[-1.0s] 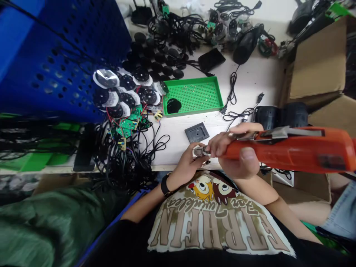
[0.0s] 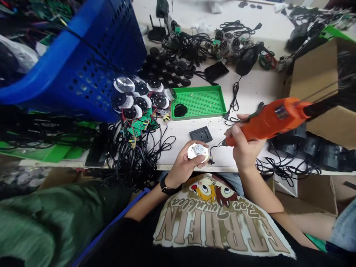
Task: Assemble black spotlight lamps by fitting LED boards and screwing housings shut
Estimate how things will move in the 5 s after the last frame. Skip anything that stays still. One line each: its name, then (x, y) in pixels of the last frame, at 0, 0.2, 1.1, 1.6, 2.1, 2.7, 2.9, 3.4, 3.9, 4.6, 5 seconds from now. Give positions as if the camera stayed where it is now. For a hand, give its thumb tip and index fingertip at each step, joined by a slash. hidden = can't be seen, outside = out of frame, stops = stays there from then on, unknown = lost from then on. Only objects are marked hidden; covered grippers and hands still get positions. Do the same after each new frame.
orange electric screwdriver: (268, 121) (296, 134) (282, 132) (278, 127) (270, 123) (247, 123) (247, 126) (259, 125) (255, 114) (287, 148) (286, 150)
white round LED module with wires: (197, 153) (197, 152) (200, 147) (202, 136) (203, 136) (205, 136) (205, 137) (204, 140) (202, 152) (202, 157) (202, 157)
left hand: (207, 156)/(203, 146) (198, 150)/(202, 146) (207, 153)/(200, 141) (209, 141)/(200, 133) unknown
right hand: (234, 127)/(240, 120) (257, 134)/(252, 128) (246, 129)/(244, 123) (244, 125)/(244, 121) (238, 123)/(240, 118) (214, 133)/(223, 120) (212, 137)/(220, 126) (236, 137)/(231, 119) (266, 130)/(228, 110) (271, 141)/(264, 135) (259, 146)/(260, 137)

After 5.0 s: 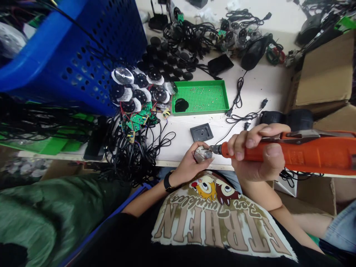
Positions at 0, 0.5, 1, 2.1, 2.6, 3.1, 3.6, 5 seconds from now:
orange electric screwdriver: (298, 152) (301, 153) (304, 146) (305, 143) (309, 156) (310, 147) (302, 137) (306, 149)
right hand: (267, 147)/(267, 137) (263, 145)/(263, 146) (355, 179)/(287, 115) (335, 174)/(277, 114) (295, 177)/(274, 128) (302, 163)/(268, 125) (318, 166)/(277, 114) (251, 147)/(251, 136)

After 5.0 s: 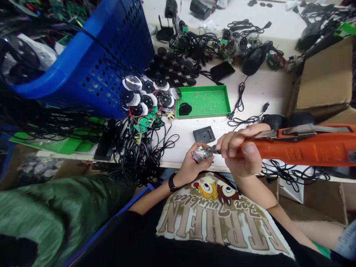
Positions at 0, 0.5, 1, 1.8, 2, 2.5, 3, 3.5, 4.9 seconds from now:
orange electric screwdriver: (295, 147) (291, 133) (299, 129) (308, 146) (297, 151) (319, 123) (302, 122) (314, 138) (261, 113)
white round LED module with wires: (202, 154) (200, 153) (205, 155) (204, 155) (204, 155) (208, 153) (206, 156) (204, 149) (204, 137)
black round lens cover: hidden hidden hidden hidden hidden (201, 153) (199, 155) (197, 147) (201, 137)
left hand: (213, 158)/(206, 149) (211, 156)/(204, 148) (215, 159)/(208, 150) (217, 159)/(208, 152) (217, 159)/(209, 153) (211, 160)/(210, 140) (208, 160)/(209, 152) (209, 152)/(205, 142) (201, 143)/(203, 131)
right hand: (247, 146)/(248, 136) (308, 163)/(245, 123) (334, 154)/(250, 133) (242, 142)/(245, 142) (237, 147)/(241, 145) (277, 116)/(269, 115) (259, 119)/(258, 117) (274, 130)/(271, 126) (263, 127)/(248, 99)

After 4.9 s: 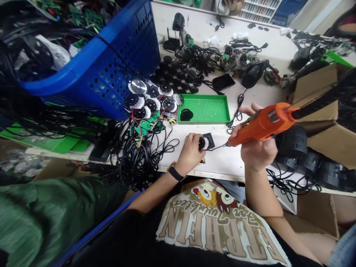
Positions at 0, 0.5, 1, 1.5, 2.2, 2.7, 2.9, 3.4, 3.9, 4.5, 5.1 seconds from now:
orange electric screwdriver: (263, 125) (255, 127) (261, 131) (254, 131) (253, 128) (250, 127) (250, 127) (263, 128) (256, 125) (258, 130) (263, 132)
black round lens cover: (201, 143) (204, 143) (205, 142) (205, 142) (206, 142) (204, 142) (204, 143) (205, 142) (203, 140) (193, 116) (195, 115)
left hand: (201, 149)/(203, 137) (208, 147)/(204, 137) (210, 147)/(206, 138) (211, 147)/(207, 139) (210, 147)/(206, 140) (208, 146)/(206, 141) (209, 146)/(206, 140) (208, 147)/(205, 135) (207, 144)/(207, 137) (198, 118)/(194, 110) (207, 148)/(204, 135)
right hand: (264, 138)/(250, 112) (268, 135)/(245, 117) (237, 127)/(240, 118) (229, 126)/(234, 118) (227, 124)/(230, 119) (222, 123)/(228, 117) (223, 124)/(231, 114) (235, 123)/(245, 110) (236, 118)/(243, 110) (242, 126)/(250, 117) (241, 129)/(249, 118)

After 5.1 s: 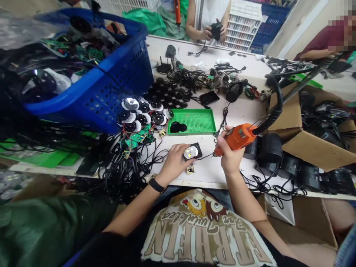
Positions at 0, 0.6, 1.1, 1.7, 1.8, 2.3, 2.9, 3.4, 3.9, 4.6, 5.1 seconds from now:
orange electric screwdriver: (236, 139) (234, 141) (232, 138) (231, 138) (230, 138) (231, 137) (223, 137) (223, 140) (222, 144) (219, 133) (218, 136)
left hand: (194, 157)/(191, 145) (195, 151)/(193, 142) (194, 156)/(190, 150) (193, 154)/(190, 146) (193, 153)/(192, 144) (193, 151)/(194, 145) (191, 150)/(195, 145) (191, 150)/(195, 144) (190, 153)/(188, 143) (191, 159)/(192, 157) (187, 158)/(191, 157)
right hand: (217, 137)/(225, 128) (214, 140)/(222, 131) (213, 137)/(220, 128) (211, 137)/(219, 129) (211, 138)/(218, 130) (211, 137)/(218, 128) (204, 136)/(209, 128) (203, 140)/(208, 131) (202, 143)/(206, 135) (202, 132)/(207, 126) (200, 135)/(206, 128)

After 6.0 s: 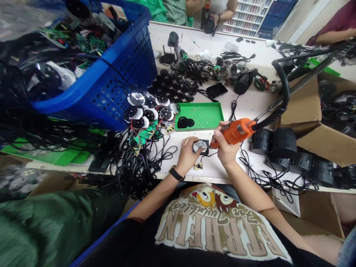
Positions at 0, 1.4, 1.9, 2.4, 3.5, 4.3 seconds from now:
orange electric screwdriver: (234, 133) hidden hidden (226, 127) (214, 119) (202, 124)

